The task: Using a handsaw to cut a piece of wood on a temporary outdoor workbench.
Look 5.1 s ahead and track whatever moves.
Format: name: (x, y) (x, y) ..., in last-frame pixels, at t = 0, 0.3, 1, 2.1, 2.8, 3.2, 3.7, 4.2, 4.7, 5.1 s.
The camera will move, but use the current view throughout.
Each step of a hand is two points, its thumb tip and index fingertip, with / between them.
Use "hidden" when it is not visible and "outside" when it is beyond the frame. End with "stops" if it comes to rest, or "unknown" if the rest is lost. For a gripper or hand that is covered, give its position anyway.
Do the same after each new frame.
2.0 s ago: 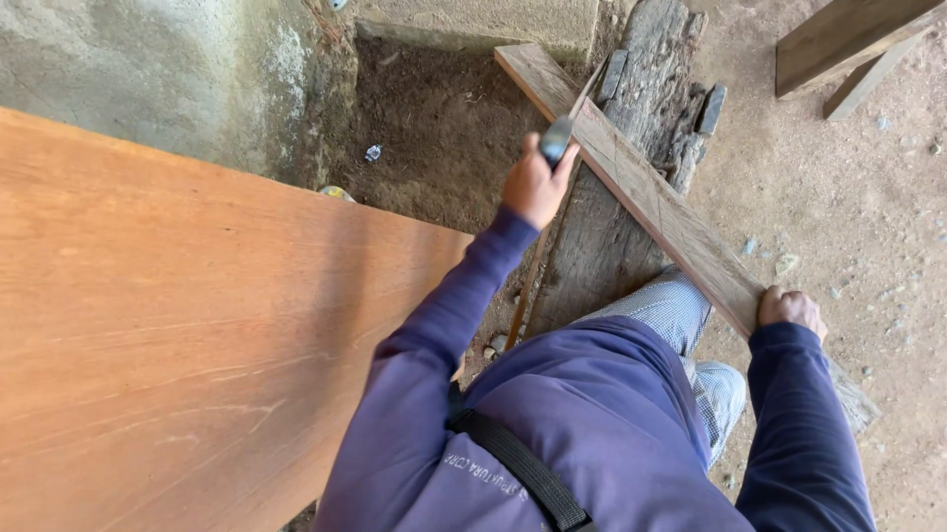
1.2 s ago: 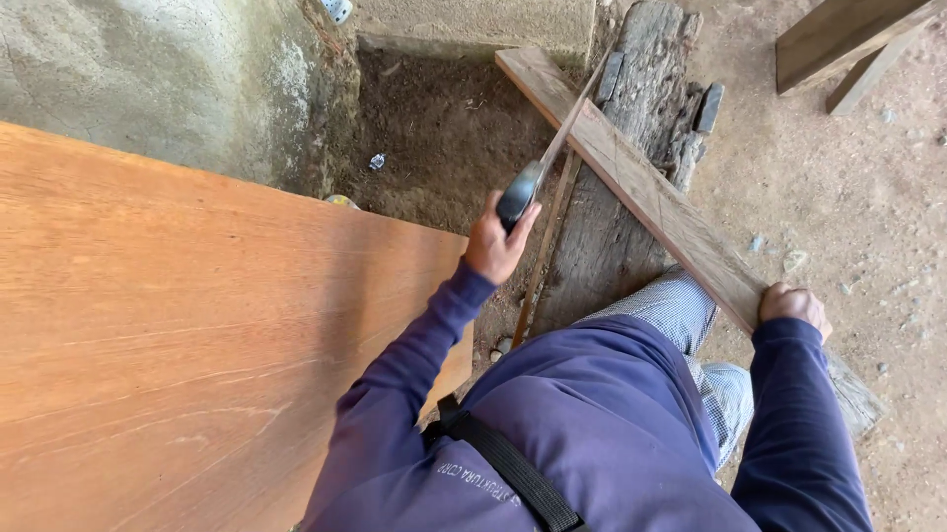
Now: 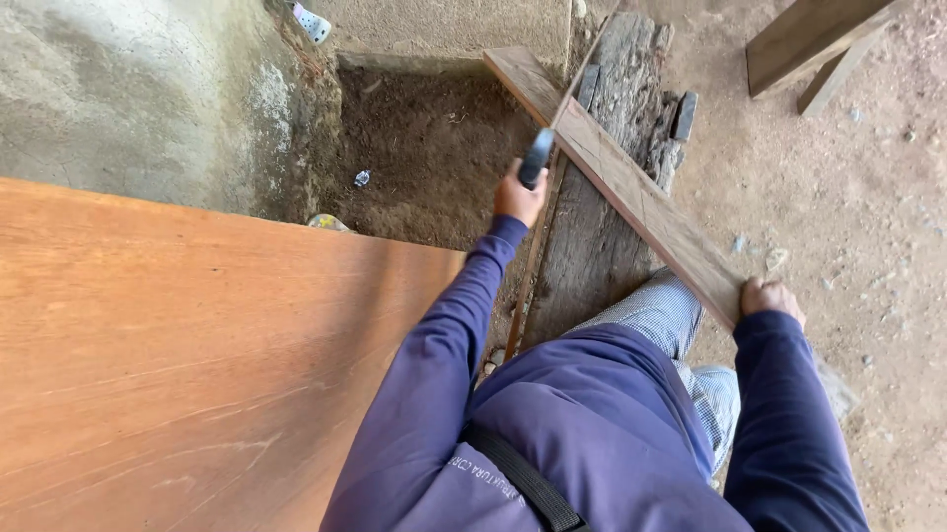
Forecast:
handsaw with black handle: (561, 112) (562, 130) (546, 142) (546, 162) (528, 186) (519, 180) (518, 198) (513, 201) (495, 223) (527, 164)
long weathered wooden plank: (669, 232) (669, 251) (681, 263) (676, 274) (679, 277) (673, 270) (674, 274) (681, 270) (687, 269) (691, 270)
left hand: (544, 171)/(533, 172) (544, 188)/(531, 190) (528, 208)/(517, 214) (540, 225)/(523, 225) (510, 251)/(496, 252) (509, 262)/(495, 261) (514, 271)/(493, 268) (512, 273)/(496, 274) (482, 291)/(469, 286) (520, 200)/(507, 203)
right hand: (759, 275)/(763, 296) (751, 289)/(753, 296) (617, 248)/(642, 192) (610, 238)/(626, 183) (614, 243)/(614, 187) (604, 243)/(611, 186) (611, 235)/(613, 183) (600, 244)/(628, 183) (600, 243)/(635, 208) (603, 249)/(636, 210)

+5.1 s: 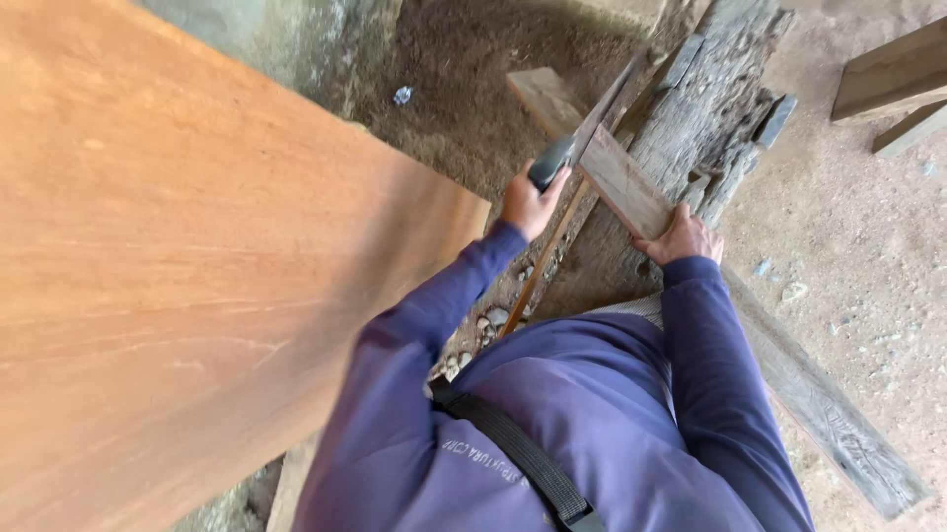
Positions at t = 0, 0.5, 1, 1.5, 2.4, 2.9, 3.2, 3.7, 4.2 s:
handsaw with black handle: (582, 136) (593, 126) (559, 187) (614, 105) (597, 137) (589, 149) (560, 188) (606, 114) (613, 109)
left hand: (565, 173)/(549, 172) (562, 185)/(559, 181) (515, 275)/(501, 268) (597, 146)/(579, 144) (572, 180)/(561, 175) (567, 210)/(552, 202) (520, 266)/(510, 259) (586, 157)/(575, 149) (587, 158)/(578, 154)

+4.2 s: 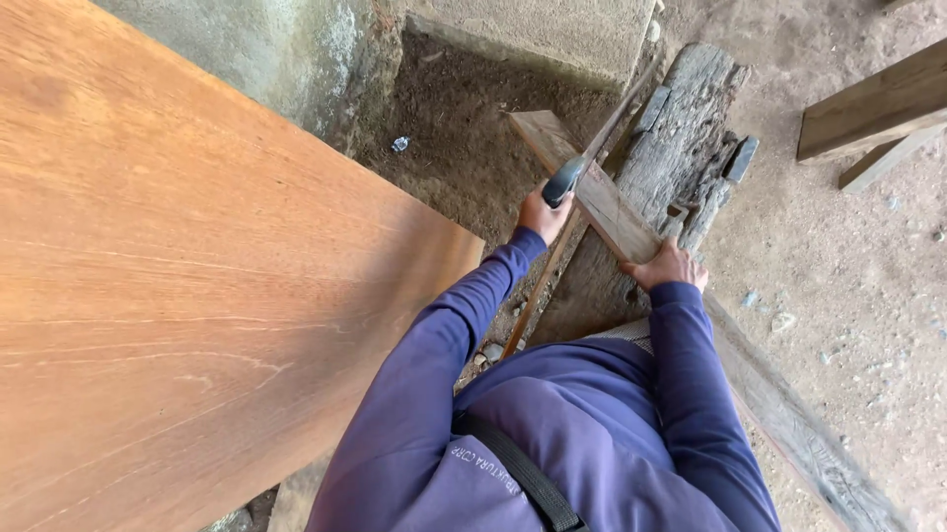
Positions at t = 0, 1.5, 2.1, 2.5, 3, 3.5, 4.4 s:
handsaw with black handle: (593, 148) (586, 163) (555, 214) (603, 148) (599, 160) (576, 193) (577, 183)
left hand: (571, 192)/(563, 189) (570, 199)/(556, 200) (516, 287)/(506, 280) (586, 182)/(571, 182) (572, 208)/(564, 203) (545, 251)/(533, 243) (555, 252)/(543, 246)

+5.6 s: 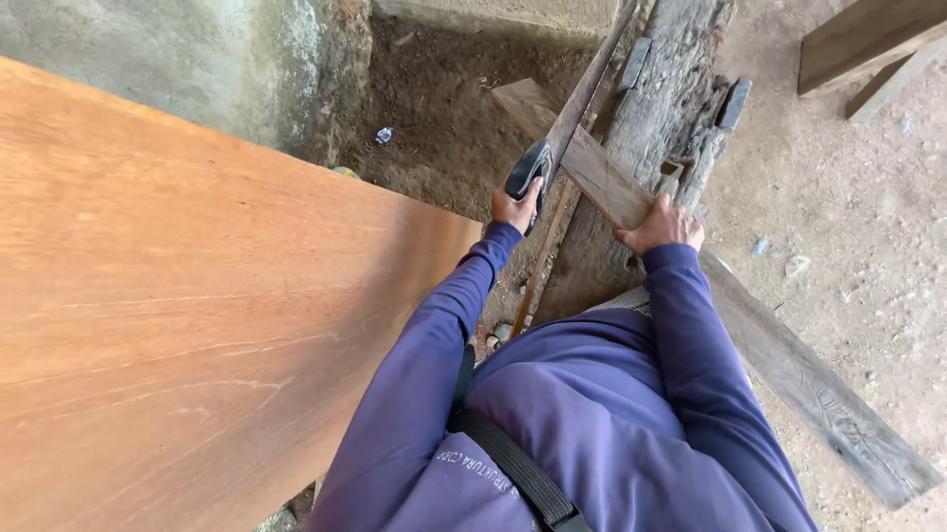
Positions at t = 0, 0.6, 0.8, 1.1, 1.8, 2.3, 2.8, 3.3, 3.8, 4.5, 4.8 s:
handsaw with black handle: (564, 126) (572, 137) (565, 140) (533, 205) (538, 181) (534, 192) (564, 126) (548, 156) (564, 135) (565, 128) (537, 196)
long weathered wooden plank: (713, 287) (696, 274) (696, 275) (702, 279) (696, 273) (699, 276) (710, 282) (700, 271) (699, 274) (705, 281) (705, 281)
left hand: (541, 178)/(538, 185) (556, 196)/(545, 193) (554, 205)/(542, 202) (501, 290)/(490, 287) (514, 242)/(496, 239) (514, 262)/(497, 257) (548, 155)/(539, 159) (534, 213)/(525, 206) (554, 184)/(542, 182) (546, 180)/(540, 181) (512, 279)/(499, 275)

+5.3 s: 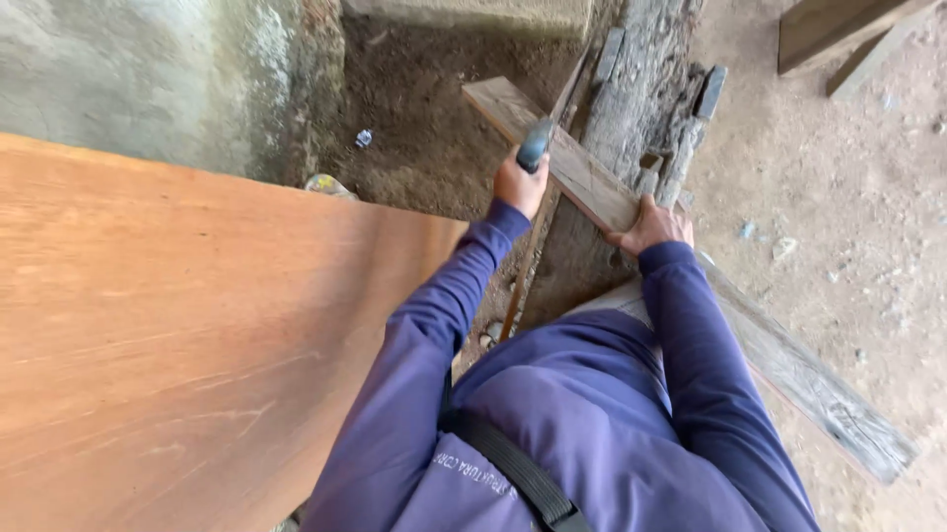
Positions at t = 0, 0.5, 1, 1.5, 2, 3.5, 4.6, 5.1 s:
handsaw with black handle: (553, 118) (554, 120) (524, 186) (551, 115) (550, 117) (550, 124) (534, 135) (510, 187)
left hand: (548, 154)/(534, 156) (538, 182)/(530, 183) (500, 268)/(490, 268) (533, 158)/(530, 163) (540, 165)/(531, 164) (541, 161)/(530, 162) (530, 170)/(515, 177) (495, 257)/(486, 259)
right hand: (604, 237)/(643, 209) (607, 228)/(646, 206) (607, 226)/(645, 200) (613, 225)/(656, 195) (607, 232)/(647, 198) (608, 225)/(652, 187) (605, 236)/(645, 200) (608, 224)/(646, 193)

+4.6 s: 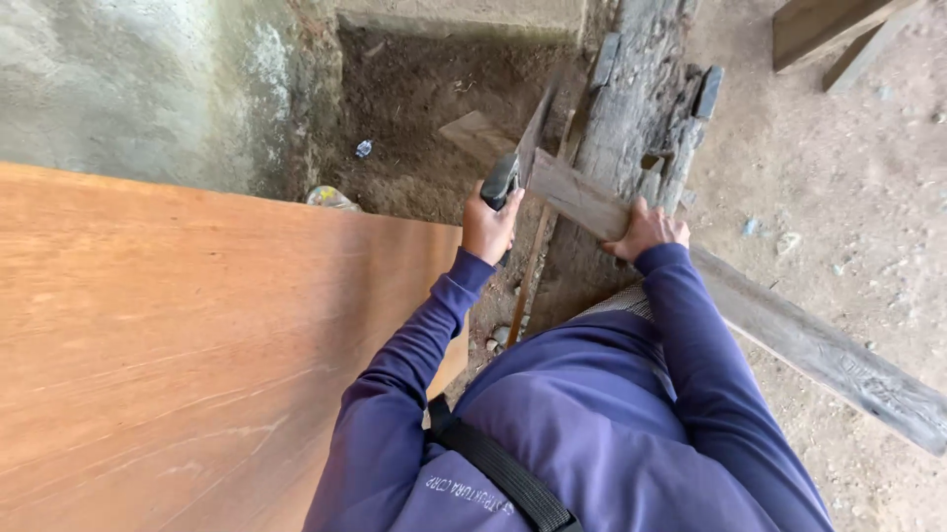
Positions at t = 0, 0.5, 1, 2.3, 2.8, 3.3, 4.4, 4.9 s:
handsaw with black handle: (525, 152) (501, 209) (544, 109) (541, 136) (541, 139) (547, 119) (537, 156) (542, 156)
long weathered wooden plank: (695, 275) (690, 268) (685, 273) (705, 290) (707, 291) (709, 284) (694, 287) (700, 285)
left hand: (522, 187)/(508, 195) (489, 280)/(480, 281) (543, 141)/(529, 149) (531, 187)/(524, 190) (533, 195)/(525, 191) (543, 155)/(534, 152) (533, 223)/(522, 223) (537, 223)/(522, 224)
right hand: (601, 248)/(641, 209) (603, 235)/(641, 203) (596, 238)/(634, 206) (644, 196)/(657, 219) (647, 197)/(655, 224) (661, 199)/(656, 235) (656, 203)/(659, 219) (655, 196)/(657, 225)

